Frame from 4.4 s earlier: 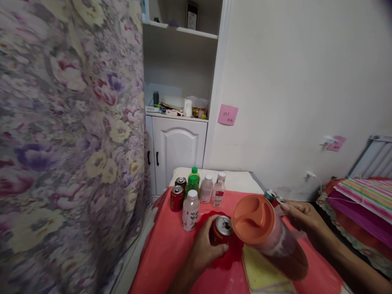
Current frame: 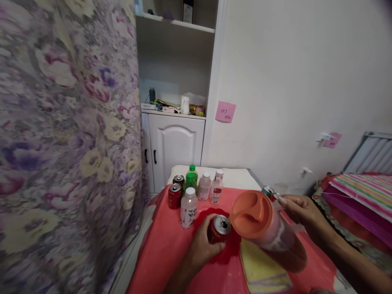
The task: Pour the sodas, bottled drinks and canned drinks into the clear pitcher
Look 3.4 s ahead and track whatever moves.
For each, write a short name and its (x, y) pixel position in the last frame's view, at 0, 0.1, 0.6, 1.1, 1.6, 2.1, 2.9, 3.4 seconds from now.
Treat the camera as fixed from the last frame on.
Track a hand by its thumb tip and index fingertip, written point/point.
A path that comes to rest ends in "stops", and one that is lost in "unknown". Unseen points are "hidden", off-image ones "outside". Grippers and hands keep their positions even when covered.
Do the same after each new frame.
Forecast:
clear pitcher with orange lid: (267, 230) (267, 231) (267, 231) (261, 235) (261, 235) (267, 215) (263, 218) (263, 219)
red drink can: (219, 230) (219, 230) (219, 230) (217, 229) (213, 225) (215, 227) (219, 228) (219, 229)
left hand: (224, 247)/(220, 217) (224, 247)/(220, 217) (224, 246)/(220, 217) (224, 247)/(220, 217) (219, 237)/(213, 211) (222, 237)/(215, 213) (224, 238)/(216, 215) (224, 240)/(216, 216)
right hand: (278, 197)/(295, 214) (277, 197)/(294, 214) (277, 198)/(295, 215) (275, 204)/(289, 222) (284, 207)/(296, 225) (304, 206)/(309, 225) (295, 216)/(292, 231) (298, 226)/(296, 220)

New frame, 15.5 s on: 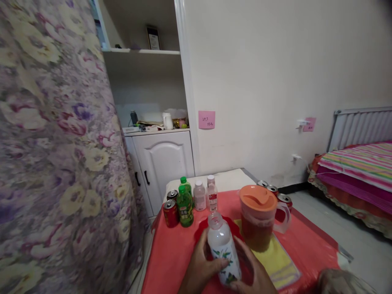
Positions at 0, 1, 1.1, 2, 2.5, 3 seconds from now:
clear bottle with leaf-patterned white label: (224, 252) (211, 233) (211, 234) (214, 235) (217, 237) (217, 238)
left hand: (227, 262)/(220, 229) (215, 237)/(203, 220) (216, 236)/(203, 219) (218, 247)/(211, 220) (221, 252)/(213, 222) (220, 253)/(214, 221)
right hand: (232, 283)/(232, 239) (278, 207)/(282, 221) (278, 207)/(283, 221) (277, 199)/(289, 216) (267, 196)/(279, 210) (259, 194)/(272, 207)

